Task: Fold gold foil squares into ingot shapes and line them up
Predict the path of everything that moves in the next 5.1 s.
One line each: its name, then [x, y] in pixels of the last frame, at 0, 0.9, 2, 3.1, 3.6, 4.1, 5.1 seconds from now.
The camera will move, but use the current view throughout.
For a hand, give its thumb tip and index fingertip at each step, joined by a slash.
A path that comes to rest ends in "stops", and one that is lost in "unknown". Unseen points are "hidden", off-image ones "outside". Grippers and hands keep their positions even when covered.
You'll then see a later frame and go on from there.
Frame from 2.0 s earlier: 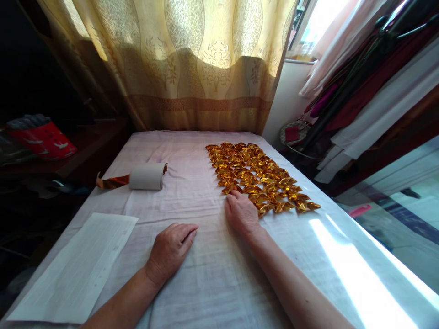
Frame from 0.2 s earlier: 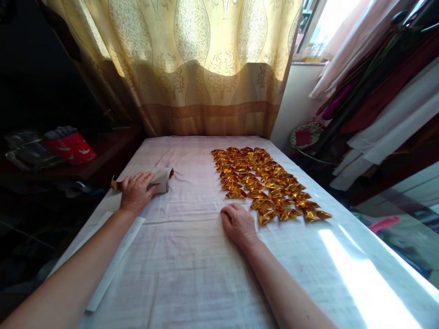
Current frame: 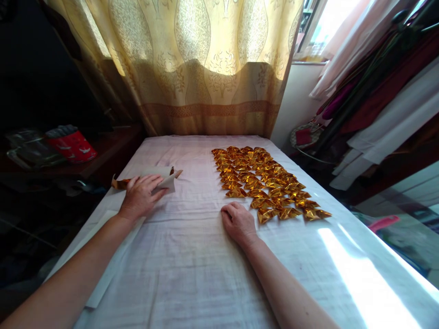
gold foil sheet with grey paper backing: [162, 184] [193, 207] [203, 232] [207, 228] stops
left hand: [165, 188]/[165, 181] [189, 211]/[190, 202] [193, 230]/[195, 224] [196, 223]/[195, 220] [197, 218]/[196, 217] [196, 217]/[196, 218] [198, 223]/[196, 221]
right hand: [224, 212]/[221, 213] [214, 223]/[208, 212] [217, 223]/[215, 229] [220, 220]/[220, 220] [219, 216]/[219, 219] [220, 215]/[220, 222] [219, 215]/[216, 214]

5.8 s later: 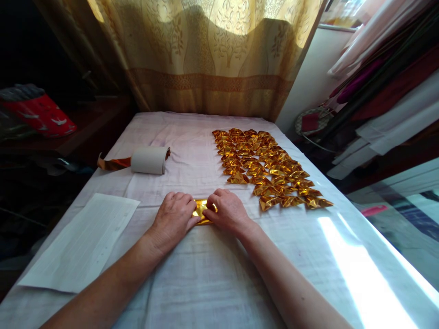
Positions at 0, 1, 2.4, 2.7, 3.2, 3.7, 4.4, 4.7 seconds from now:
left hand: [198, 217]/[193, 213] [200, 222]/[195, 210] [187, 222]/[196, 206] [186, 221]/[195, 207] [207, 251]/[209, 224] [192, 232]/[194, 227] [191, 220]/[191, 220] [189, 215]/[190, 215]
right hand: [205, 210]/[209, 210] [223, 221]/[209, 214] [187, 238]/[192, 208] [212, 246]/[213, 217] unknown

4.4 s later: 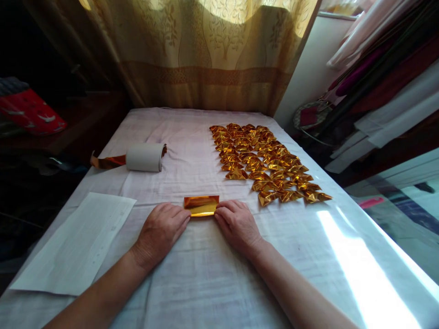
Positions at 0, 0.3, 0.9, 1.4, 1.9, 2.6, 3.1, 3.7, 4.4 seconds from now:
left hand: [189, 217]/[189, 217] [187, 212]/[188, 212] [185, 209]/[186, 209] [206, 231]/[210, 218] [207, 235]/[207, 216] [206, 235]/[208, 216] [206, 235]/[208, 216] [207, 235]/[208, 215] [187, 237]/[189, 216]
right hand: [217, 214]/[215, 216] [217, 210]/[219, 214] [216, 207]/[220, 212] [215, 207]/[220, 212] [215, 207]/[220, 212] [216, 207]/[217, 207] stops

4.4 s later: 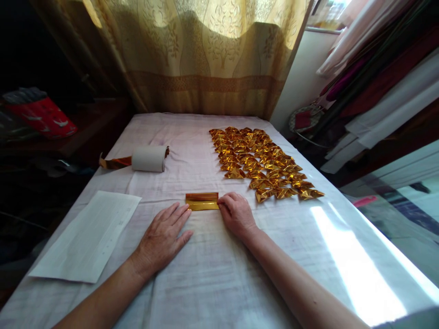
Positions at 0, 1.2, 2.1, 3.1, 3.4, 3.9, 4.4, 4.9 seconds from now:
gold foil sheet with grey paper backing: [202, 201] [202, 201] [203, 198] [207, 214] [209, 211] [205, 209] [199, 200] [204, 206]
left hand: [189, 232]/[191, 212] [188, 221]/[191, 213] [188, 207]/[186, 187] [193, 214]/[197, 206] [199, 220]/[203, 212] [206, 225]/[206, 210] [201, 219]/[195, 217] [189, 217]/[198, 213]
right hand: [221, 204]/[218, 204] [222, 216]/[217, 204] [222, 208]/[222, 208] [222, 206]/[223, 208] [223, 204]/[223, 203] [214, 209]/[212, 205] [208, 220]/[198, 216] [218, 214]/[210, 206]

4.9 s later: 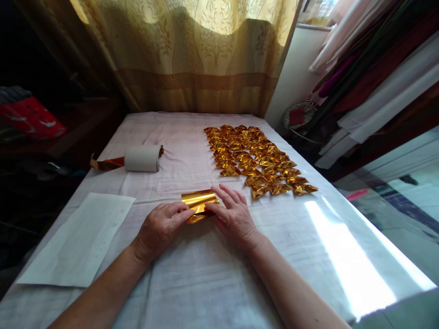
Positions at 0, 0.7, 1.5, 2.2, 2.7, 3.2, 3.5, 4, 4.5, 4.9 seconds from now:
gold foil sheet with grey paper backing: [200, 205] [199, 207] [199, 206] [200, 207] [198, 207] [198, 207] [199, 206] [197, 208] [198, 217] [201, 215]
left hand: [184, 216]/[193, 212] [190, 220]/[187, 223] [188, 217]/[190, 215] [195, 216]/[191, 215] [184, 218]/[178, 217] [187, 220]/[184, 213] [185, 221]/[184, 223] [183, 216]/[181, 210] [181, 212]/[176, 194] [197, 235]/[202, 220]
right hand: [213, 212]/[206, 204] [212, 213]/[212, 215] [215, 210]/[215, 211] [217, 208]/[218, 209] [217, 209]/[217, 210] [214, 211]/[214, 203] [213, 215]/[213, 206] [215, 210]/[213, 211] [216, 206]/[215, 213] [215, 203]/[215, 209]

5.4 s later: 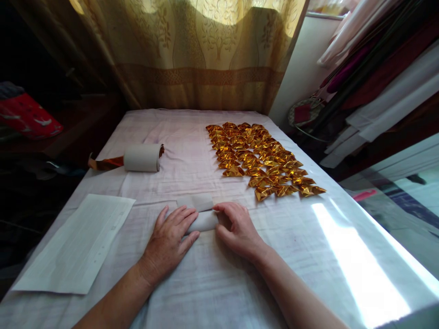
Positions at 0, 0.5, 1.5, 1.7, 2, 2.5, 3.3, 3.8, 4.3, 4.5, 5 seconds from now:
left hand: [196, 232]/[199, 215] [195, 230]/[196, 222] [186, 218]/[189, 212] [191, 224]/[193, 217] [205, 244]/[208, 224] [204, 243]/[206, 222] [204, 242]/[205, 222] [204, 244]/[206, 221] [204, 242]/[205, 221] [204, 243]/[205, 221] [198, 245]/[203, 223]
right hand: [222, 225]/[212, 212] [205, 225]/[205, 219] [208, 215]/[207, 215] [208, 214]/[207, 215] [209, 212]/[207, 215] [208, 211]/[207, 213] [209, 221]/[203, 212] [209, 222]/[205, 209] [212, 231]/[205, 218] [214, 231]/[209, 217] [215, 229]/[210, 218]

